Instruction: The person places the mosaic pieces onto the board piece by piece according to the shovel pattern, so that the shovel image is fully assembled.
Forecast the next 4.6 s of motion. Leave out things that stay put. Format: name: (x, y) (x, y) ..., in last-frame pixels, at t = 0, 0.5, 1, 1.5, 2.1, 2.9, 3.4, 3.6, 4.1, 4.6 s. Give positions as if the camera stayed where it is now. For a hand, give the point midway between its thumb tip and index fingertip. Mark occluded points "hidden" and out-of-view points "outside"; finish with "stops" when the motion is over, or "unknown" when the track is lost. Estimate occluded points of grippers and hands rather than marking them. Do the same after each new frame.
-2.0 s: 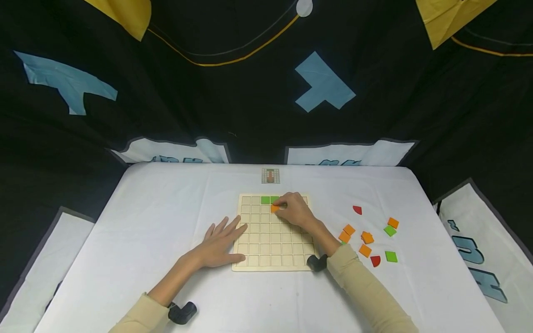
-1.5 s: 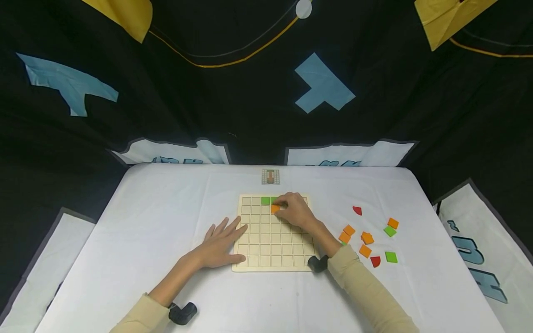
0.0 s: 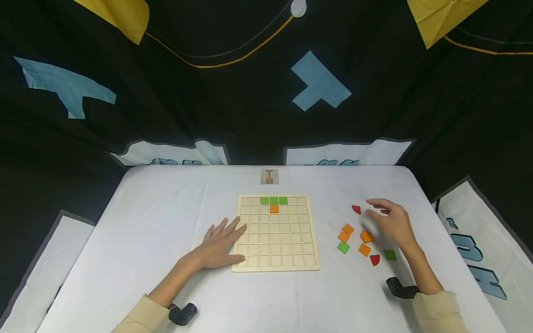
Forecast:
orange square tile: (391, 221) (391, 221) (390, 221) (392, 221) (390, 218) (343, 203) (309, 205) (300, 208) (283, 215) (277, 218)
right hand: (359, 206) (380, 214) (384, 220) (385, 221) (381, 217) (337, 202) (303, 204) (293, 207) (276, 213) (272, 215)

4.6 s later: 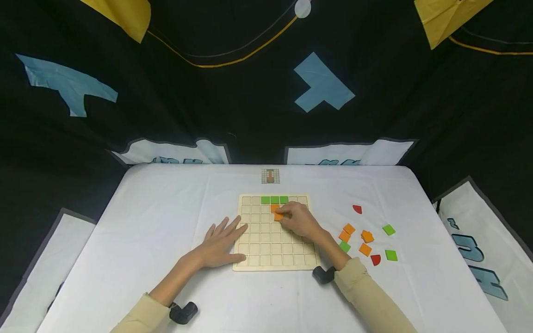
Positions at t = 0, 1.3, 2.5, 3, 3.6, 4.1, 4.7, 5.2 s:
orange square tile: (349, 228) (349, 228) (349, 228) (349, 228) (349, 228) (348, 228) (345, 226) (334, 219)
right hand: (273, 214) (268, 216) (314, 208) (345, 218) (346, 228) (344, 228) (339, 226) (327, 219)

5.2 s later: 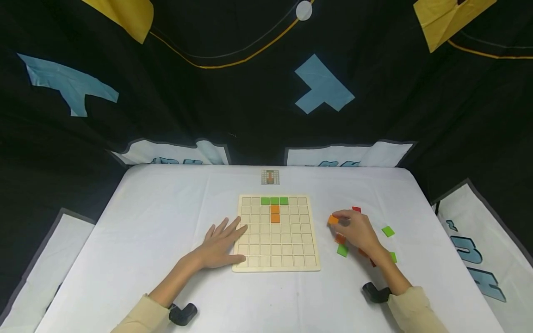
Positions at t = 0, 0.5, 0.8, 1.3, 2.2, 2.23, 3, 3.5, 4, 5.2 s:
orange square tile: (333, 220) (303, 221) (290, 222) (280, 226) (275, 228) stops
right hand: (326, 220) (296, 221) (283, 222) (273, 225) (268, 228) (268, 227) (269, 225) (289, 217) (314, 219) (332, 236)

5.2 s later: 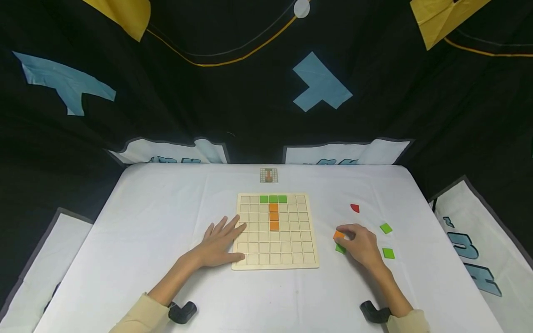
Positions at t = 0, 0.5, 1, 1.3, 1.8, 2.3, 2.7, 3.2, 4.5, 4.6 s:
orange square tile: (338, 236) (338, 234) (318, 225) (304, 223) (285, 225) (277, 230) (275, 233) stops
right hand: (331, 234) (328, 232) (309, 224) (294, 221) (275, 225) (266, 230) (266, 233) (265, 234) (289, 225) (299, 224)

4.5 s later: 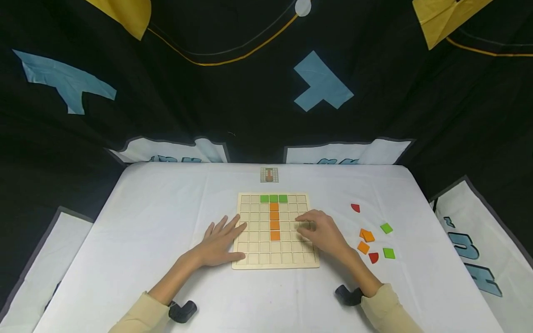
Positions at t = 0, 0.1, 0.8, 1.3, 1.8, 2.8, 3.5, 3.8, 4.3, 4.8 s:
orange square tile: (363, 248) (363, 248) (363, 248) (363, 247) (363, 248) (315, 229) (290, 234) (288, 234) stops
right hand: (290, 225) (299, 223) (350, 238) (355, 247) (355, 246) (308, 229) (282, 233) (280, 233) stops

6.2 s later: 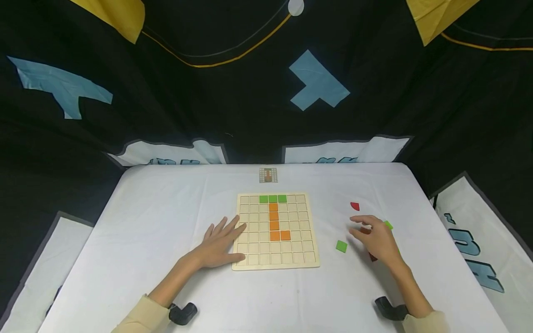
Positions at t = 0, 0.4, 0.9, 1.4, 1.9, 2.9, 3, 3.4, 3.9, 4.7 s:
orange square tile: (368, 235) (368, 235) (368, 234) (366, 230) (335, 224) (276, 234) (274, 235) (269, 236) (265, 237) (264, 236)
right hand: (342, 225) (361, 233) (361, 236) (358, 231) (329, 224) (271, 232) (269, 234) (264, 235) (258, 236) (259, 233)

